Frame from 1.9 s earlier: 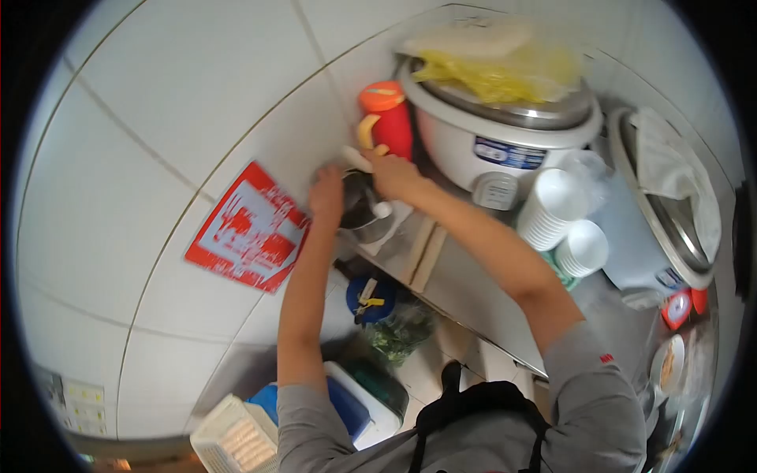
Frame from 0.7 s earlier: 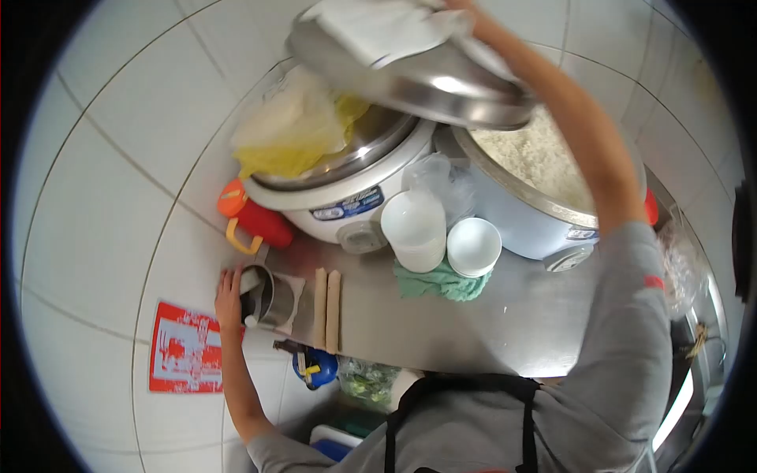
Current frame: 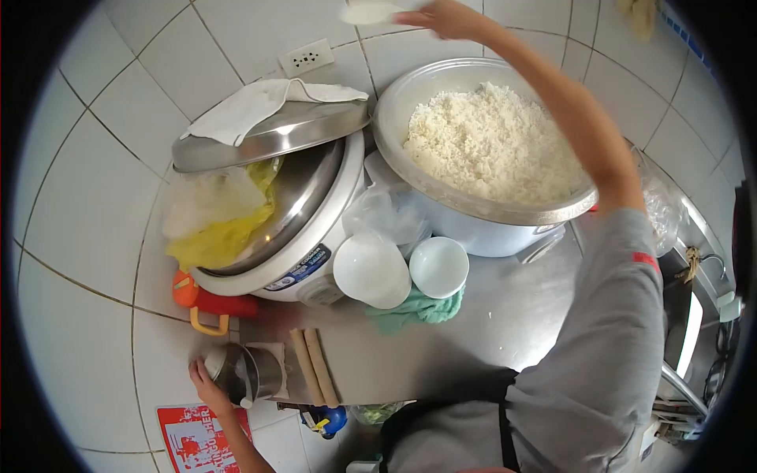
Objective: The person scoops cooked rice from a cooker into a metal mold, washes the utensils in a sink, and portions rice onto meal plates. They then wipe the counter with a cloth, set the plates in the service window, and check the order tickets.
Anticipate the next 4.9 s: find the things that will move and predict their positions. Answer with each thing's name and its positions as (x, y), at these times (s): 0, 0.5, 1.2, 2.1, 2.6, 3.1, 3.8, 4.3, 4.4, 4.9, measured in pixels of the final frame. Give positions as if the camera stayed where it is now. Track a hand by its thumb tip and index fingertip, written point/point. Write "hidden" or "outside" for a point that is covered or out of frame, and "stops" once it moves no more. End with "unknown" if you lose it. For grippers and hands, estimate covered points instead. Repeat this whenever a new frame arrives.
white plastic rice paddle: (384, 12) (488, 84) (505, 158) (523, 99) (469, 91) (474, 150) (532, 187) (482, 108) (495, 79) (507, 124)
round metal rice mold: (214, 365) (221, 408) (468, 315) (459, 141) (447, 120) (437, 114) (442, 119) (463, 124) (462, 116) (446, 112)
left hand: (208, 377)/(199, 357) (228, 423)/(204, 423) (460, 330)/(451, 299) (476, 144)/(446, 127) (461, 122)/(421, 100) (452, 124)/(410, 104) (457, 127)/(414, 101) (472, 118)/(460, 106) (469, 118)/(449, 102) (456, 120)/(421, 97)
right hand: (399, 29)/(414, 32) (498, 79)/(484, 80) (519, 148)/(506, 147) (546, 94)/(528, 87) (483, 78)/(468, 79) (488, 145)/(473, 143) (552, 186)/(533, 187) (513, 112)/(495, 99) (524, 81)/(503, 68) (522, 124)/(510, 119)

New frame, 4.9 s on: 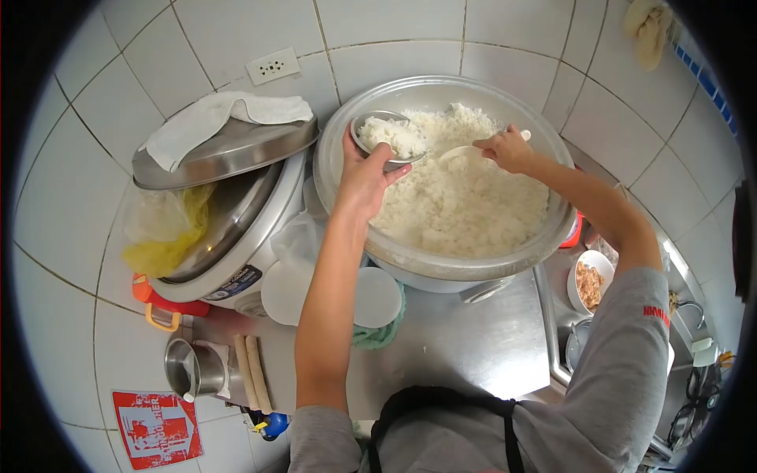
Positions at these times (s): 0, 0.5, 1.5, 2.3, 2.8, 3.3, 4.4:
white plastic rice paddle: (470, 151) (459, 212) (413, 142) (479, 140) (467, 206) (462, 149) (393, 133)
round metal rice mold: (389, 138) (391, 139) (398, 150) (386, 136) (378, 136) (373, 137) (383, 150)
left hand: (390, 151)/(362, 122) (391, 155)/(362, 123) (397, 155)/(384, 133) (346, 122)/(387, 116) (334, 123)/(373, 114) (330, 125)/(366, 116) (351, 124)/(386, 125)
right hand: (486, 153)/(474, 146) (473, 217)/(459, 208) (444, 155)/(421, 128) (500, 138)/(483, 131) (488, 205)/(478, 196) (482, 153)/(481, 151) (424, 146)/(412, 142)

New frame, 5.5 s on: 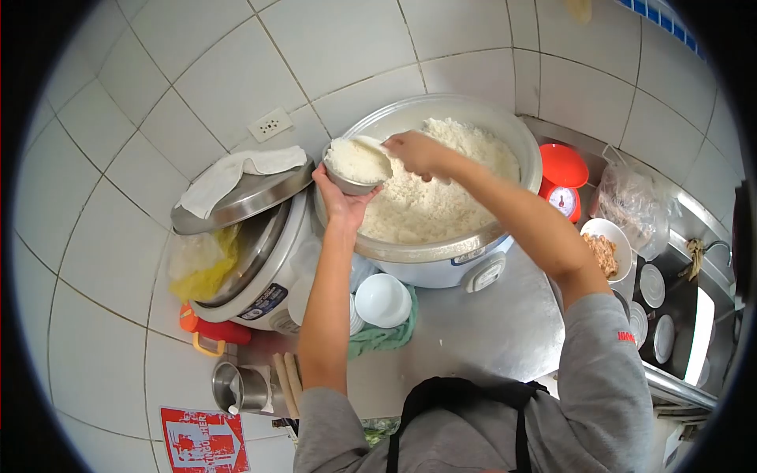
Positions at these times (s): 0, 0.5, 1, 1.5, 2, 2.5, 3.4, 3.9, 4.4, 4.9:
white plastic rice paddle: (373, 147) (398, 164) (342, 155) (400, 124) (702, 394) hidden hidden hidden hidden hidden
round metal rice mold: (356, 166) (350, 164) (352, 173) (350, 165) (663, 392) hidden hidden hidden hidden hidden
left hand: (319, 164)/(347, 150) (312, 167)/(335, 146) (321, 164)/(347, 148) (298, 174)/(336, 146) (663, 386)/(679, 368) unknown
right hand: (391, 150)/(384, 153) (405, 163)/(404, 175) (350, 160)/(345, 149) (418, 145)/(408, 150) unknown

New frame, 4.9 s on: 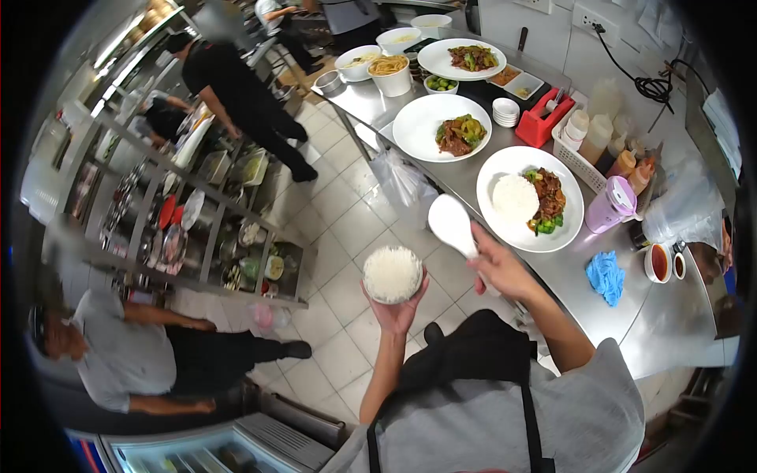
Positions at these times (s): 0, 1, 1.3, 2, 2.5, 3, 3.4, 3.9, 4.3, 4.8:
white plastic rice paddle: (454, 228) (436, 121) (436, 122) (442, 125) (440, 112) (448, 199) (421, 445) outside hidden hidden
round metal rice mold: (393, 274) (402, 98) (419, 102) (423, 107) (419, 84) (407, 134) (433, 377) outside outside hidden
left hand: (366, 278)/(393, 256) (390, 81)/(412, 93) (415, 109)/(431, 94) (416, 124)/(436, 98) (409, 71)/(426, 73) (396, 112)/(426, 131) (449, 342)/(451, 385) outside outside unknown
right hand: (474, 264)/(471, 229) (430, 145)/(443, 128) (427, 144)/(441, 128) (432, 149)/(447, 131) (424, 132)/(442, 124) (429, 215)/(432, 200) (394, 450)/(411, 427) outside outside unknown

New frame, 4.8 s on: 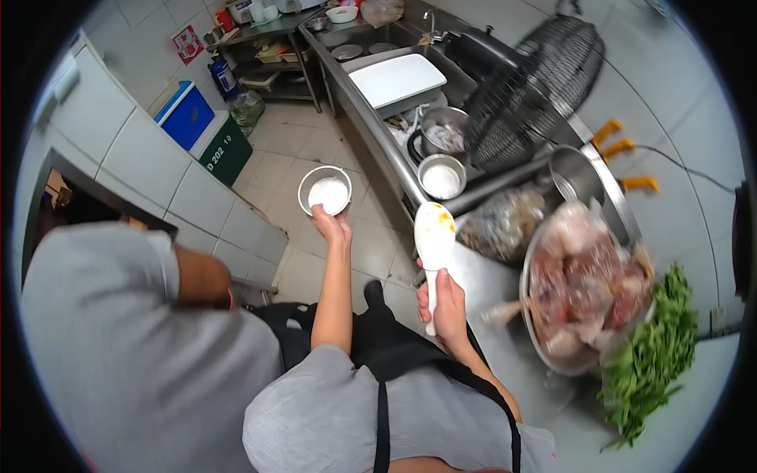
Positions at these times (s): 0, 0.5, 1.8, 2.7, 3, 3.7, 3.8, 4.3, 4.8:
white plastic rice paddle: (434, 245) (386, 65) (426, 53) (396, 58) (404, 70) (405, 60) (401, 51) (401, 45) (424, 52)
round metal rice mold: (324, 192) (283, 103) (412, 59) (412, 72) (416, 72) (414, 61) (409, 51) (408, 43) (426, 49)
left hand: (319, 201)/(315, 192) (272, 107)/(276, 108) (412, 48)/(416, 58) (409, 56)/(416, 70) (406, 56)/(417, 68) (409, 47)/(418, 60) (405, 38)/(414, 51) (402, 34)/(405, 42) (421, 44)/(422, 47)
right hand: (444, 270)/(418, 266) (371, 72)/(369, 83) (415, 51)/(418, 62) (401, 58)/(411, 71) (409, 78)/(411, 83) (340, 78)/(348, 86) (356, 67)/(365, 74) (432, 31)/(435, 31) (442, 37)/(444, 39)

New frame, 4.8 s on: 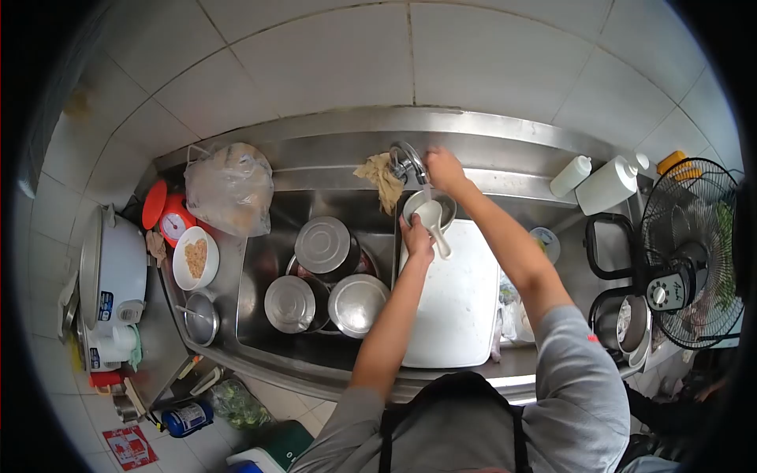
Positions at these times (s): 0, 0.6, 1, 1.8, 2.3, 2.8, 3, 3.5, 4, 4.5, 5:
white plastic rice paddle: (433, 221) (459, 230) (456, 236) (455, 219) (440, 225) (444, 226) (435, 228) (433, 232) (432, 253) (438, 265) (449, 199)
round metal rice mold: (428, 212) (442, 217) (441, 219) (436, 234) (435, 222) (439, 241) (433, 243) (432, 245) (436, 225) (444, 213) (445, 235)
left hand: (416, 213)/(405, 209) (427, 208)/(425, 203) (424, 194)/(429, 193) (425, 216)/(429, 208) (427, 203)/(424, 197) (431, 213)/(434, 216) (423, 212)/(426, 215) (419, 212)/(424, 218) (433, 204)/(433, 212) (434, 214)/(429, 196) (431, 220)/(433, 217)
right hand: (429, 168)/(429, 166) (449, 235)/(453, 197) (445, 238)/(449, 215) (460, 231)/(463, 213) (432, 231)/(450, 224) (445, 201)/(451, 210) (437, 208)/(439, 210) (432, 209)/(439, 213) (438, 217)/(431, 224) (440, 222)/(451, 203) (450, 219)/(454, 184)

